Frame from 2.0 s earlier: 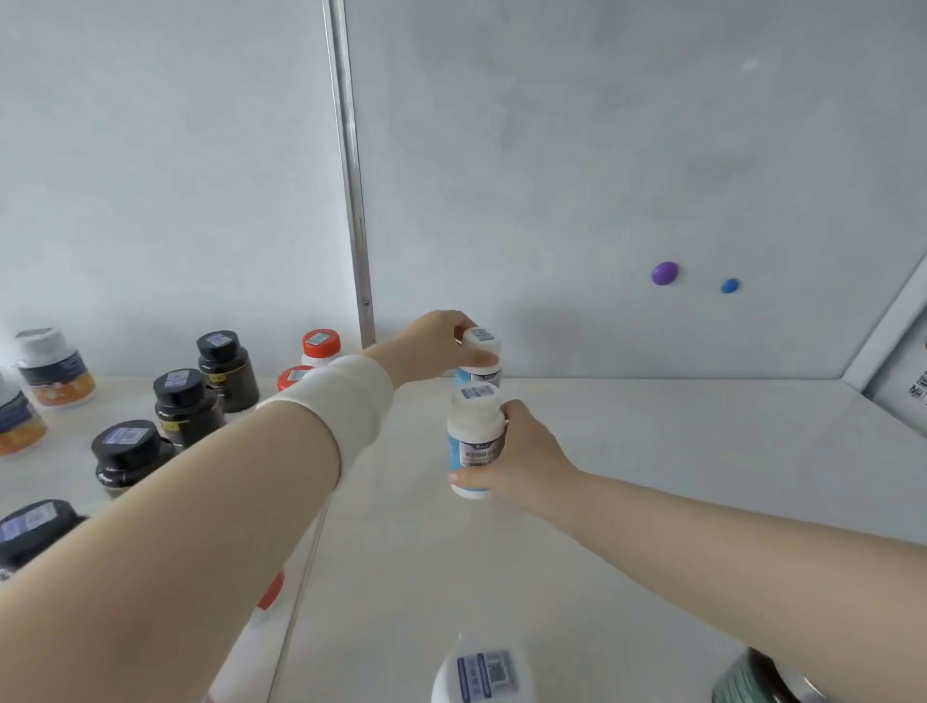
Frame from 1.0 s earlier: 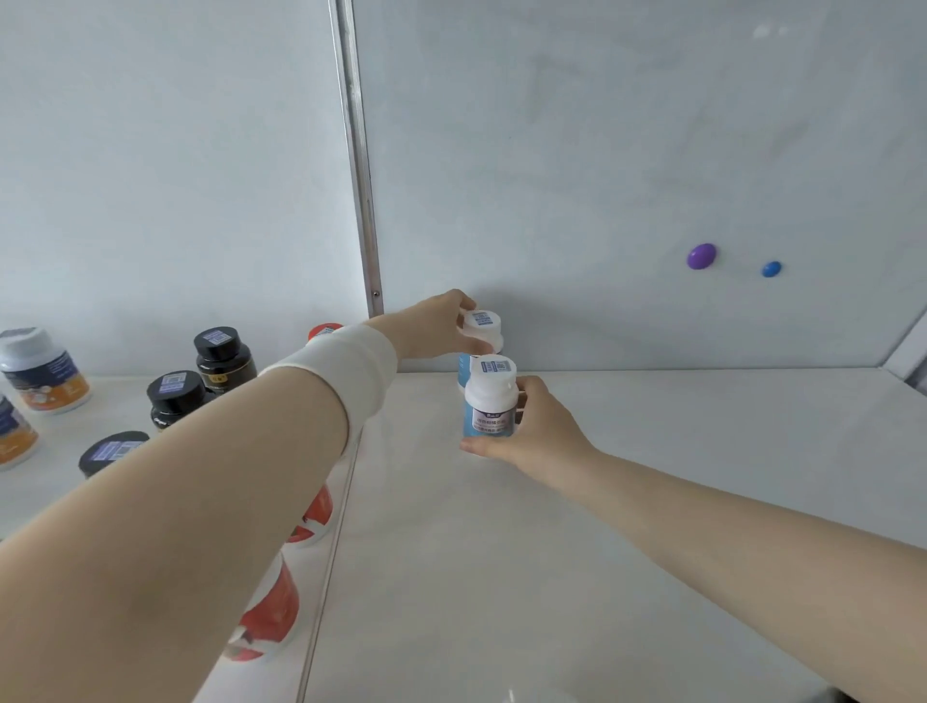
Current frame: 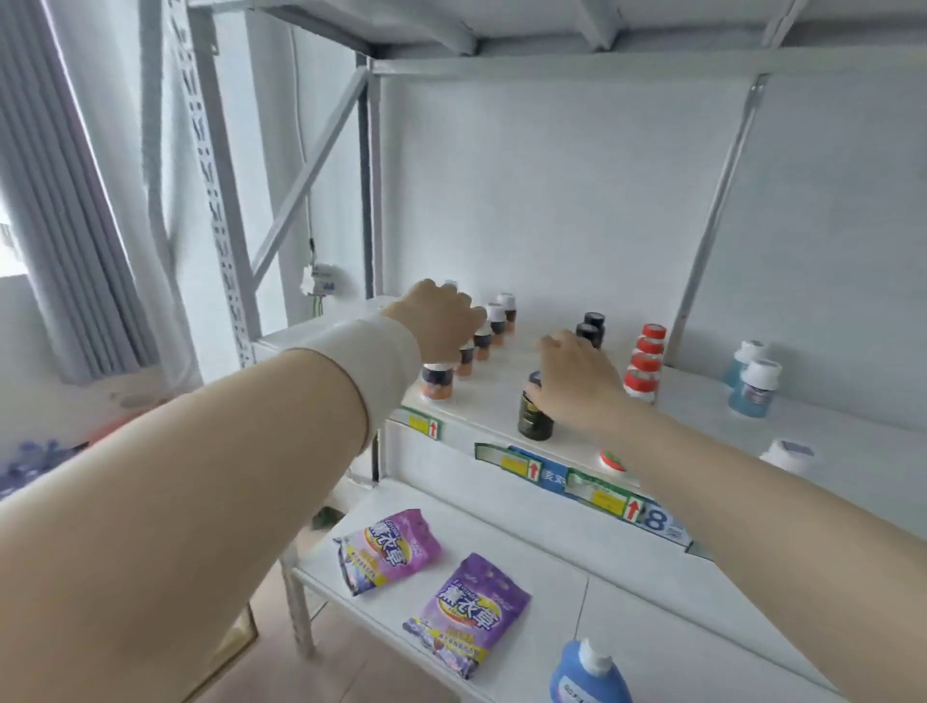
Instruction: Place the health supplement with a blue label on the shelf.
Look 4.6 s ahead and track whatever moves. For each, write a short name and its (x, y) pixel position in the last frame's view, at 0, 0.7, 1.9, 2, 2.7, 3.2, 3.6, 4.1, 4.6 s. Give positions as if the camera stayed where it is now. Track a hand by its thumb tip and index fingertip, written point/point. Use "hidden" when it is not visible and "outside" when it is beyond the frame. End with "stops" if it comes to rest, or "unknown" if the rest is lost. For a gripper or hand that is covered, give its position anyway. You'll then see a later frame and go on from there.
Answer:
white bottle with blue label: hidden outside outside outside (38, 588) (66, 455) (135, 392) (426, 430) (726, 419)
white bottle with blue label: hidden outside (57, 672) (58, 669) (87, 567) (112, 453) (154, 422) (460, 526) (882, 499)
left hand: (460, 335)/(471, 310) outside (17, 664)/(8, 673) (17, 661)/(8, 669) (35, 563)/(28, 562) (67, 438)/(74, 448) (163, 382)/(165, 383) (451, 393)/(471, 406) (756, 380)/(761, 392)
right hand: (530, 372)/(542, 346) (23, 484)/(43, 456) (28, 665)/(54, 649) (30, 662)/(50, 648) (73, 572)/(91, 546) (123, 465)/(130, 455) (190, 433)/(190, 429) (491, 524)/(500, 509) (889, 499)/(883, 474)

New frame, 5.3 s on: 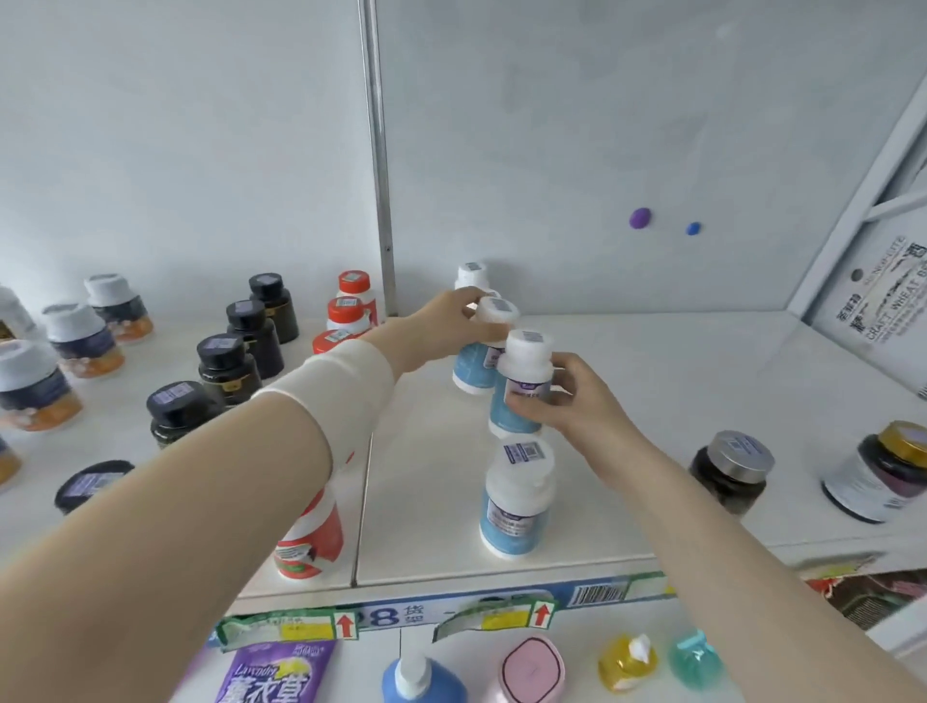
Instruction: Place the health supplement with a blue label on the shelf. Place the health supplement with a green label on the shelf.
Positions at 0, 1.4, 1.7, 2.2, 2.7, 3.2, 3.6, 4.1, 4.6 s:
white bottle with blue label: (521, 384) (497, 404) stops
left hand: (512, 327)/(501, 302) (394, 347)/(394, 299) (84, 532)/(113, 438) unknown
right hand: (505, 396)/(524, 359) (495, 337)/(513, 315) (298, 537)/(331, 441) unknown

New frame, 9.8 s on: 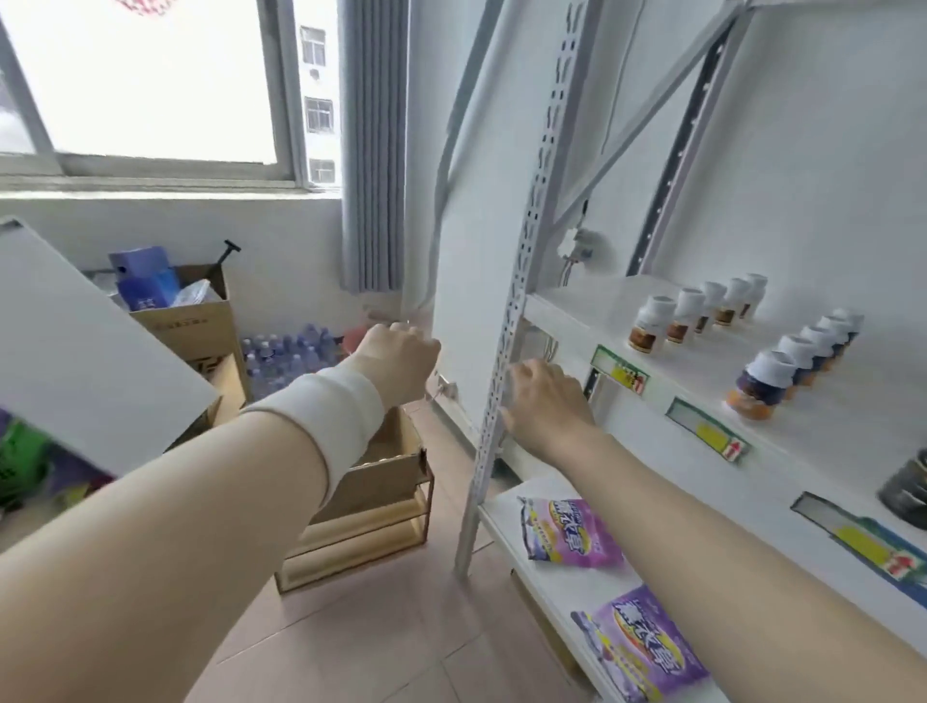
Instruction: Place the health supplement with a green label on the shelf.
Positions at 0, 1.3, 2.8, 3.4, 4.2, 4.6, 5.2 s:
green-label bottle with silver cap: hidden (361, 442) (349, 383) (454, 363) outside outside outside
green-label bottle with silver cap: hidden (374, 440) (389, 408) (455, 392) outside hidden outside
left hand: (425, 376)/(429, 344) (347, 445)/(341, 450) (347, 373)/(348, 375) (459, 341)/(462, 347) outside outside outside
right hand: (501, 397)/(512, 364) (378, 437)/(384, 432) (380, 409)/(392, 407) (442, 379)/(464, 399) outside unknown

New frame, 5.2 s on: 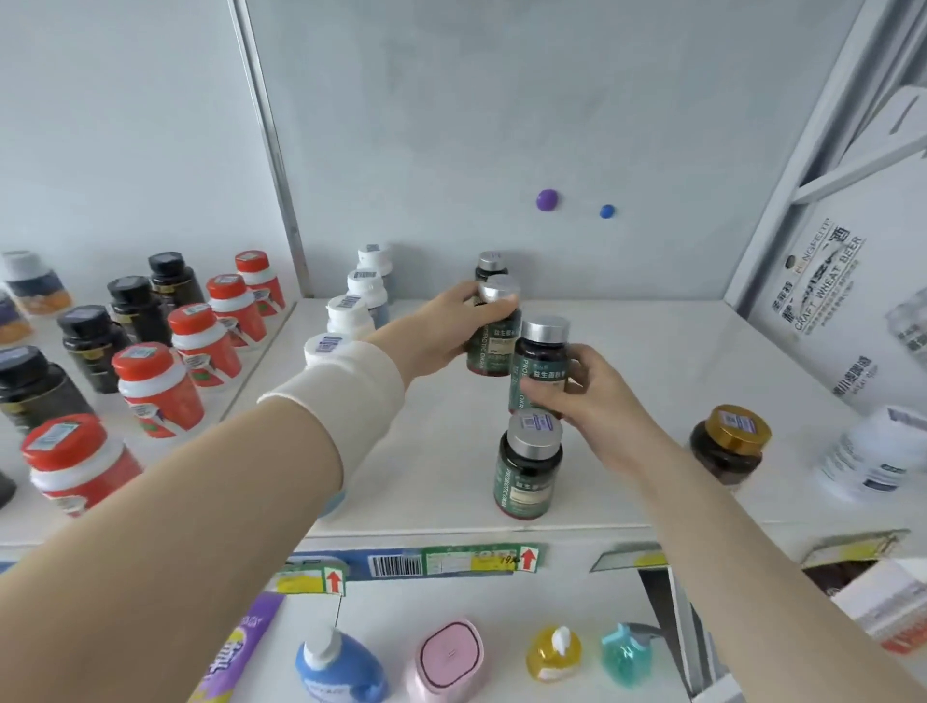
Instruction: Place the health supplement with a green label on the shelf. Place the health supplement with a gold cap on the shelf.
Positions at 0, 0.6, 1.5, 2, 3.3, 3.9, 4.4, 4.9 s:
green-label bottle with silver cap: (494, 329) (505, 347) stops
green-label bottle with silver cap: (539, 367) (517, 389) stops
left hand: (516, 299)/(509, 301) (527, 345)/(519, 325) (483, 288)/(467, 247) outside outside outside outside outside
right hand: (517, 385)/(534, 350) (494, 420)/(519, 377) (547, 345)/(560, 300) outside/(17, 438) outside outside outside outside

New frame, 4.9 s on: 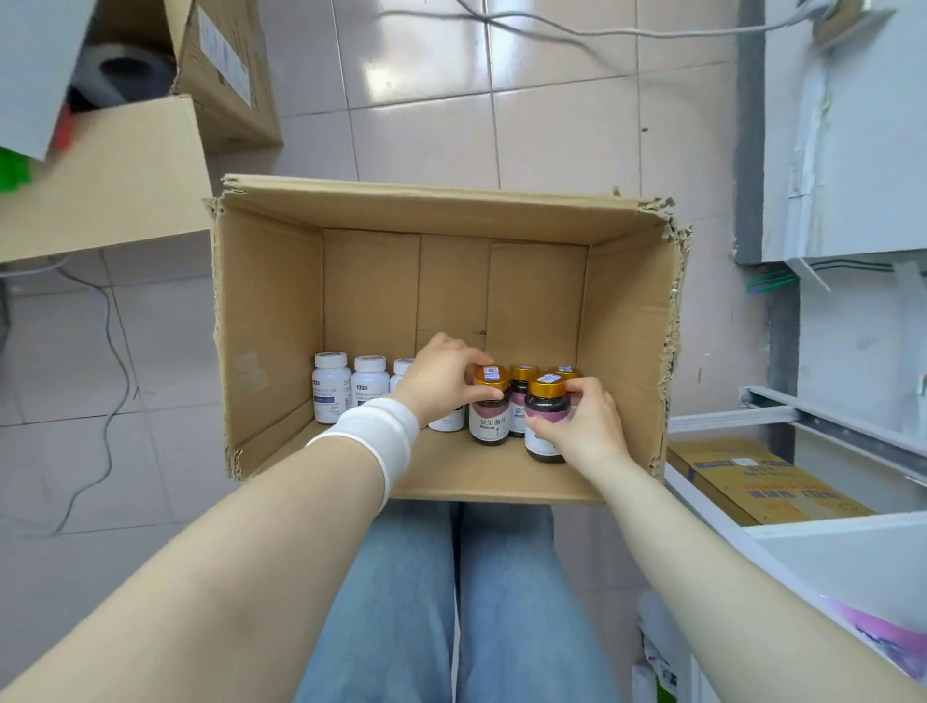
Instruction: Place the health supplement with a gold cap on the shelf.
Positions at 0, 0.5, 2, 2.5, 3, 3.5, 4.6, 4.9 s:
dark bottle with gold cap: (490, 404) (500, 482) hidden hidden hidden hidden hidden hidden
dark bottle with gold cap: (546, 419) (639, 543) hidden hidden hidden hidden hidden hidden
left hand: (502, 387)/(491, 356) (499, 432)/(499, 400) unknown
right hand: (526, 417)/(559, 381) (632, 557)/(671, 497) unknown

